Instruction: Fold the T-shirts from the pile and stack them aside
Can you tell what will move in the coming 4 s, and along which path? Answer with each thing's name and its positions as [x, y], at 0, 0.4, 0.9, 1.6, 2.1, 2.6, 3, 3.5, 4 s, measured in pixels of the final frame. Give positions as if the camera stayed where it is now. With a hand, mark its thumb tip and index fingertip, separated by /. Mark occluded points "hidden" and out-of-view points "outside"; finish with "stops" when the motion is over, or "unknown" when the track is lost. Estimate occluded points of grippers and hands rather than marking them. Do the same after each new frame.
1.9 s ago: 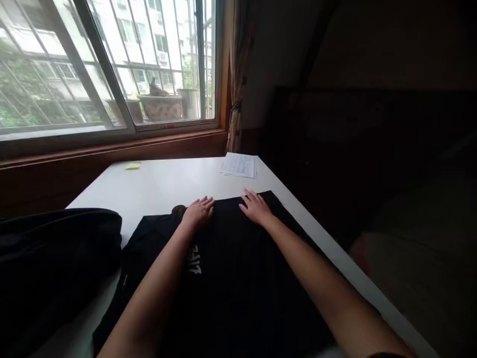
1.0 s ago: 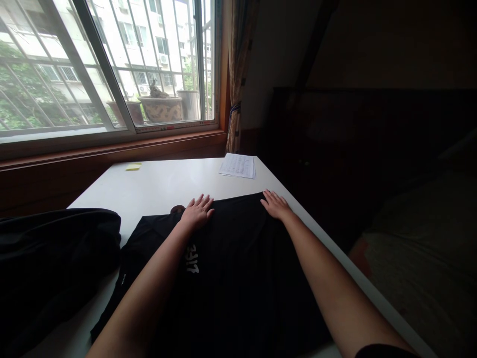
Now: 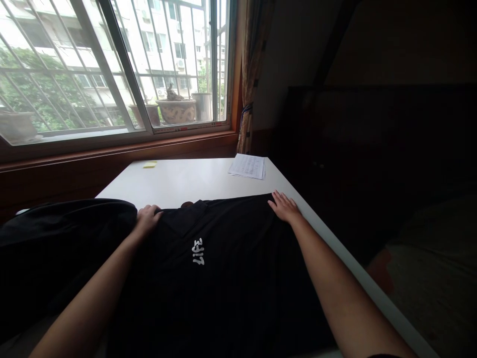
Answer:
left hand: [161, 212]/[160, 213] [157, 211]/[156, 213] [157, 208]/[156, 210] [156, 209]/[155, 211] [156, 209]/[155, 212] [155, 210]/[157, 209] [168, 222]/[167, 215] [170, 218]/[168, 209] [163, 220]/[164, 208]
right hand: [269, 201]/[273, 193] [270, 201]/[273, 193] [250, 196]/[249, 194] [202, 209]/[204, 202] [198, 208]/[204, 211] [197, 201]/[199, 202] [199, 208]/[201, 198] stops

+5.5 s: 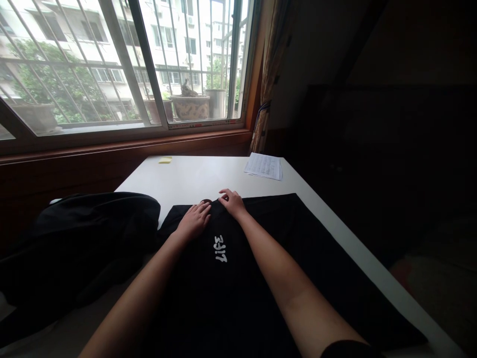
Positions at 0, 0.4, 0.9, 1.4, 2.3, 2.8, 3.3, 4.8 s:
left hand: [210, 216]/[213, 207] [203, 212]/[199, 200] [182, 208]/[180, 206] [175, 207]/[177, 206] [227, 200]/[226, 200] [223, 195]/[221, 197] [237, 204]/[238, 200] [241, 210]/[240, 198]
right hand: [220, 200]/[219, 194] [221, 201]/[219, 190] [223, 201]/[220, 195] [229, 203]/[226, 203] [244, 211]/[240, 202] [245, 213]/[241, 203] [244, 213]/[240, 203] [288, 202]/[290, 193]

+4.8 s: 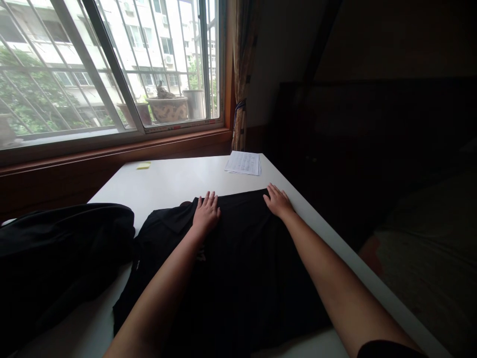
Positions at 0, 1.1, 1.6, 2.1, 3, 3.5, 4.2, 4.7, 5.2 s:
black T-shirt with white print: [234, 256] [234, 259] [234, 265] [250, 291] [242, 285] [241, 283] stops
left hand: [219, 208]/[219, 196] [161, 305]/[169, 280] outside outside [160, 228]/[158, 230] [155, 226]/[155, 229] [180, 235]/[179, 221] [168, 234]/[170, 221] [157, 235]/[161, 226]
right hand: [265, 196]/[267, 187] [329, 260]/[326, 246] [335, 266]/[348, 271] [361, 266]/[368, 267] [202, 214]/[203, 212] [200, 215]/[198, 215] [202, 216]/[196, 214] [212, 209]/[206, 208] [202, 213]/[200, 207]

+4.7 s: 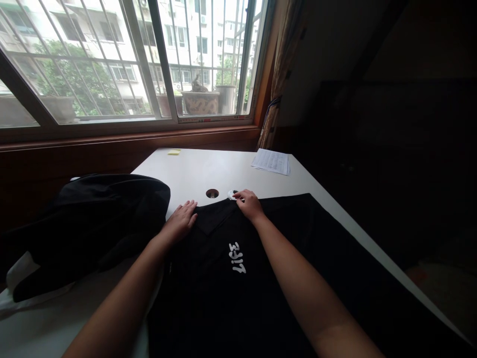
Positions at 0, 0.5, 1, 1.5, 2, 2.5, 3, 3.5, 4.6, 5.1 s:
left hand: [195, 215]/[197, 204] [186, 213]/[190, 206] [187, 212]/[190, 208] [185, 211]/[186, 204] [194, 219]/[199, 199] [201, 211]/[208, 210] [196, 192]/[197, 195] [200, 186]/[200, 188] [197, 186]/[196, 188] [190, 218]/[196, 219]
right hand: [239, 199]/[232, 197] [230, 201]/[227, 195] [231, 200]/[229, 197] [230, 205]/[226, 193] [228, 203]/[226, 184] [227, 204]/[226, 187] [227, 201]/[227, 189] [217, 200]/[215, 183] [223, 192]/[226, 191] [234, 199]/[234, 200]

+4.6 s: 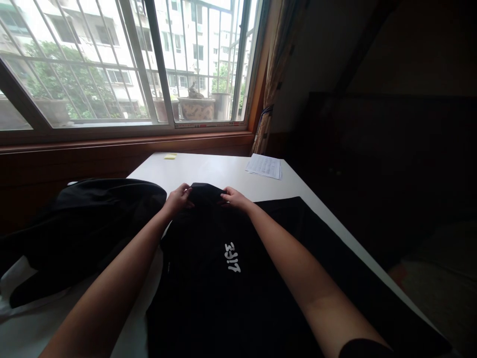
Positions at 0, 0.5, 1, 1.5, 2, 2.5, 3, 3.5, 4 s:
left hand: [193, 190]/[193, 192] [188, 221]/[193, 221] [181, 212]/[188, 210] [182, 212]/[184, 213] [178, 213]/[178, 215] [178, 213]/[179, 213] [178, 212]/[177, 215] [176, 211]/[178, 212] [224, 222]/[228, 213]
right hand: [219, 196]/[221, 194] [229, 203]/[229, 203] [228, 209]/[224, 201] [215, 227]/[214, 222] [212, 235]/[211, 236] [226, 205]/[223, 204] [224, 203]/[223, 204] [228, 203]/[227, 203] [228, 203]/[225, 202]

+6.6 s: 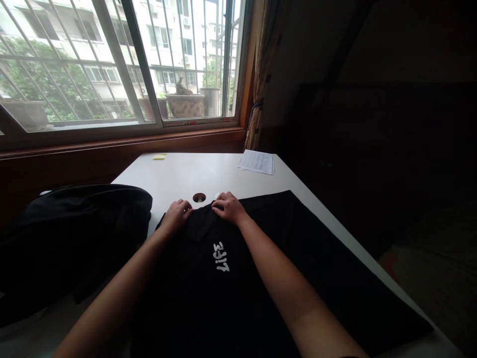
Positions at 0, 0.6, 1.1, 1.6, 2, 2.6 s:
left hand: [192, 210]/[192, 212] [187, 208]/[187, 211] [181, 211]/[174, 213] [174, 207]/[171, 212] [201, 217]/[206, 210] [196, 219]/[194, 204]
right hand: [213, 209]/[211, 207] [216, 205]/[214, 204] [217, 205]/[214, 200] [217, 204]/[216, 197] [208, 223]/[205, 209] [279, 224]/[276, 210]

